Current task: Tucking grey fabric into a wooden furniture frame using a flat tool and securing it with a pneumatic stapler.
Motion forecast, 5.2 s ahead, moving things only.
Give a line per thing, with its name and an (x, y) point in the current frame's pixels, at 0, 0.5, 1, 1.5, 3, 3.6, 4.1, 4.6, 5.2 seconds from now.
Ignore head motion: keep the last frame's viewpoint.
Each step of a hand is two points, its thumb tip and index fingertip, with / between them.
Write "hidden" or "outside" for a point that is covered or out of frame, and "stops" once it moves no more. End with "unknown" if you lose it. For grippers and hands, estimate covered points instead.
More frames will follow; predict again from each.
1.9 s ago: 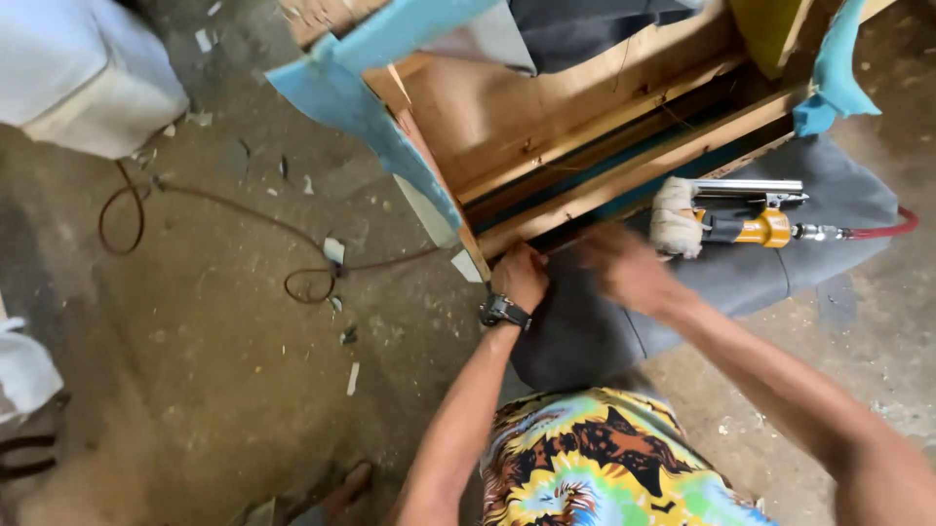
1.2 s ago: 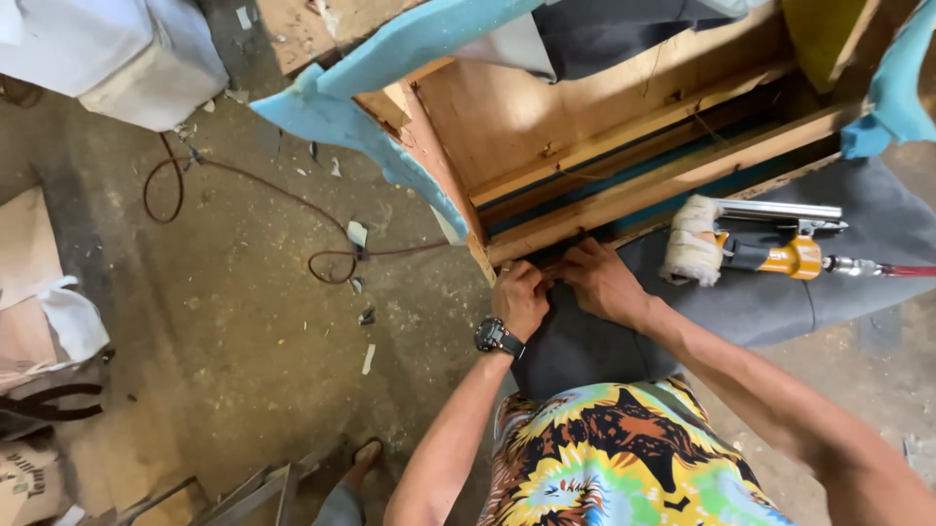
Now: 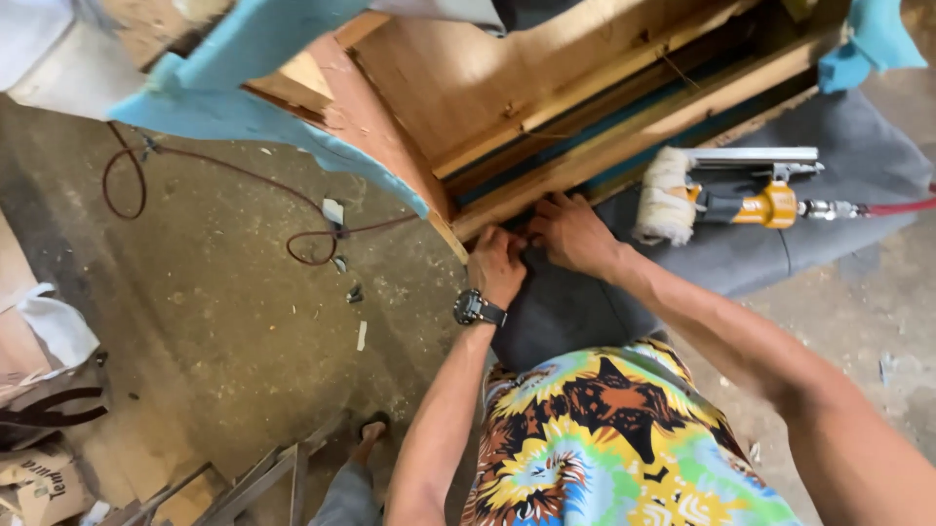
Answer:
orange pneumatic stapler with cloth-wrapped head: (720, 199) (720, 199) (713, 194) (671, 237) (543, 240) (524, 251) (514, 252) (538, 253) (690, 206)
grey upholstery fabric: (699, 263) (700, 263) (660, 277) (631, 280) (652, 210) (654, 217) (651, 214) (655, 216) (608, 278)
left hand: (516, 243)/(517, 246) (514, 245)/(513, 242) (519, 241)/(526, 237) (526, 246)/(530, 232) (536, 250)/(542, 240) (538, 250)/(542, 241) (531, 249)/(537, 240) (538, 245)/(541, 237) (466, 261)/(474, 251)
right hand: (531, 235)/(536, 233) (541, 228)/(539, 235) (688, 223)/(687, 177) (636, 269)/(655, 228) (504, 251)/(534, 245) (480, 256)/(522, 227) (482, 255)/(506, 232) (509, 265)/(534, 223) (710, 254)/(680, 198)

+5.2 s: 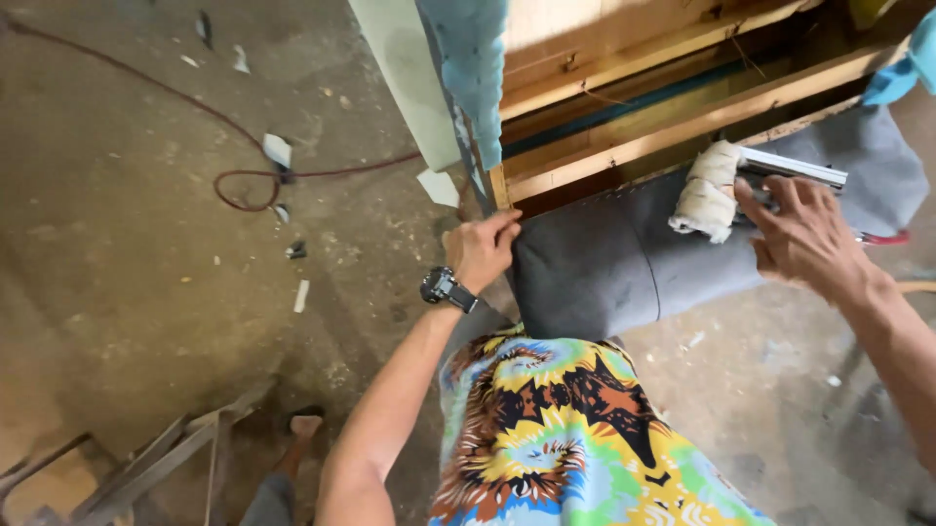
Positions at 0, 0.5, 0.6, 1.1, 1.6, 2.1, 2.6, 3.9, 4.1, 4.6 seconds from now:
orange pneumatic stapler with cloth-wrapped head: (746, 193) (757, 191) (757, 191) (757, 191) (757, 191) (757, 191) (755, 185) (552, 228) (552, 228) (536, 236)
grey upholstery fabric: (673, 256) (684, 249) (684, 247) (681, 248) (680, 253) (690, 248) (691, 244) (774, 214) stops
left hand: (513, 222)/(521, 213) (533, 231)/(528, 217) (532, 228)/(525, 220) (530, 219)/(521, 219) (536, 219)/(532, 214) (531, 213)/(529, 216) (523, 217)/(530, 225) (531, 225)/(542, 212) stops
right hand: (754, 242)/(738, 184) (556, 224)/(547, 209) (550, 223)/(546, 212) (542, 219)/(548, 212) (549, 204)/(552, 211) (590, 205)/(598, 202) (731, 225)/(741, 179) (519, 233)/(540, 224) (520, 231)/(541, 220) (504, 235)/(527, 235)

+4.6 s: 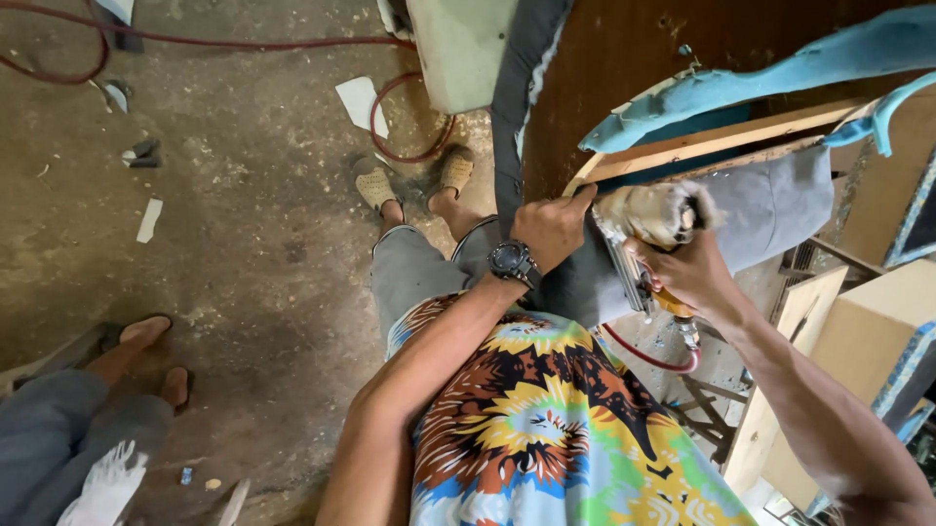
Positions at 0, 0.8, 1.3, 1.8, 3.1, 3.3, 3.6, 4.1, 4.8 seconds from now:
orange pneumatic stapler with cloth-wrapped head: (658, 241) (650, 242) (652, 239) (644, 246) (902, 207) (914, 149) (919, 1) outside outside
grey upholstery fabric: (734, 219) (724, 222) (732, 210) (713, 217) (713, 217) (713, 217) (713, 217) (713, 217) (678, 223)
left hand: (577, 202)/(599, 191) (578, 197)/(586, 194) (580, 198)/(586, 192) (464, 217)/(466, 206) (750, 188)/(753, 169) (762, 171)/(759, 155) (764, 167)/(754, 144) (758, 167)/(760, 172) (728, 160)/(732, 153)
right hand: (619, 233)/(643, 237) (610, 242)/(639, 205) (618, 239)/(641, 222) (608, 249)/(642, 194) (899, 236)/(908, 203) (905, 166)/(926, 130) (905, 19)/outside outside (773, 168)/(770, 153)

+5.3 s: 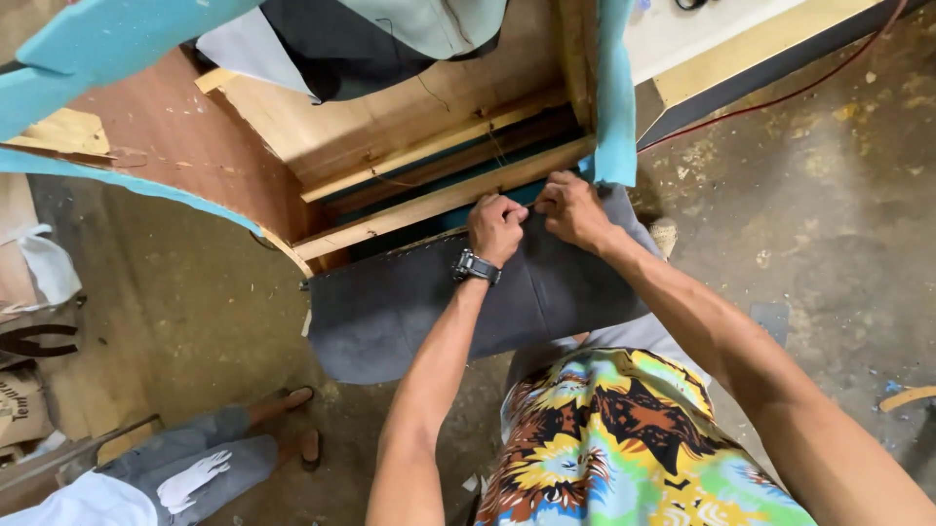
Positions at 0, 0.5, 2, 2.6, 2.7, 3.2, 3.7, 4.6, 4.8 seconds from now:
orange pneumatic stapler with cloth-wrapped head: hidden hidden (818, 149) (521, 237) (526, 237) (578, 244) (597, 251) (616, 239) (576, 244)
grey upholstery fabric: (475, 300) (475, 305) (484, 298) (442, 320) (446, 321) (463, 316) stops
left hand: (523, 208)/(518, 214) (521, 213)/(519, 214) (529, 210)/(528, 224) (533, 215)/(529, 233) (535, 215)/(534, 231) (498, 237)/(496, 225) (521, 241)/(508, 215) (526, 232)/(515, 236) (525, 228)/(512, 236)
right hand: (533, 205)/(540, 210) (535, 212)/(542, 210) (804, 167)/(832, 157) (490, 231)/(505, 270) (497, 233)/(512, 267) (553, 277)/(580, 219) (579, 291)/(601, 234) (592, 248)/(606, 273) (556, 245)/(569, 274)

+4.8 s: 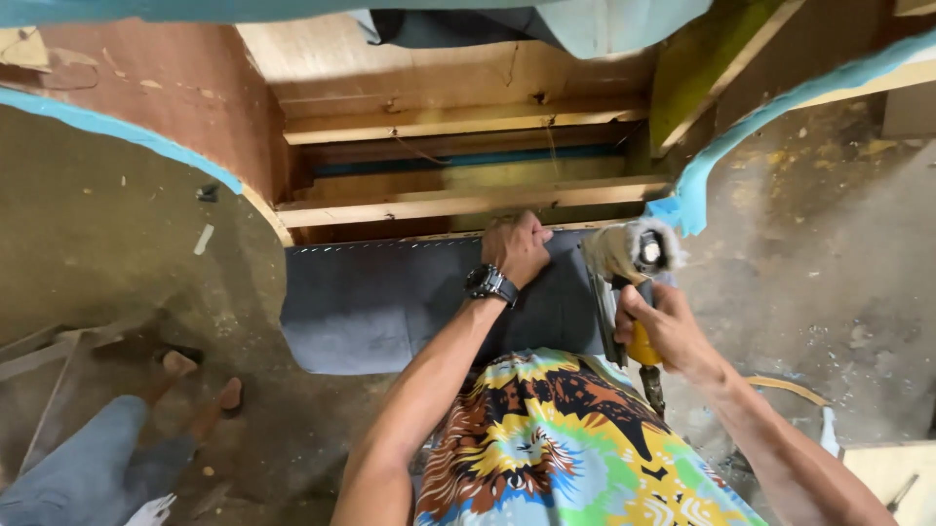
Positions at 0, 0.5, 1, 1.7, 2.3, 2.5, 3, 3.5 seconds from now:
orange pneumatic stapler with cloth-wrapped head: (632, 283) (598, 268) (564, 268) (562, 268) (558, 269) (551, 269) (538, 269) (539, 271)
grey upholstery fabric: (461, 300) (446, 302) (432, 302) (434, 302) (452, 306) stops
left hand: (550, 230)/(533, 234) (553, 224)/(542, 233) (535, 218)/(535, 232) (534, 226)/(533, 236) (487, 228)/(484, 238) (495, 231)/(490, 237) (494, 230)/(491, 238) (479, 244)/(482, 238)
right hand: (617, 283)/(620, 314) (586, 264)/(590, 302) (557, 260)/(559, 303) (550, 267)/(556, 305) (548, 270)/(551, 309) (539, 270)/(544, 310) (525, 271)/(531, 306) (529, 278)/(536, 301)

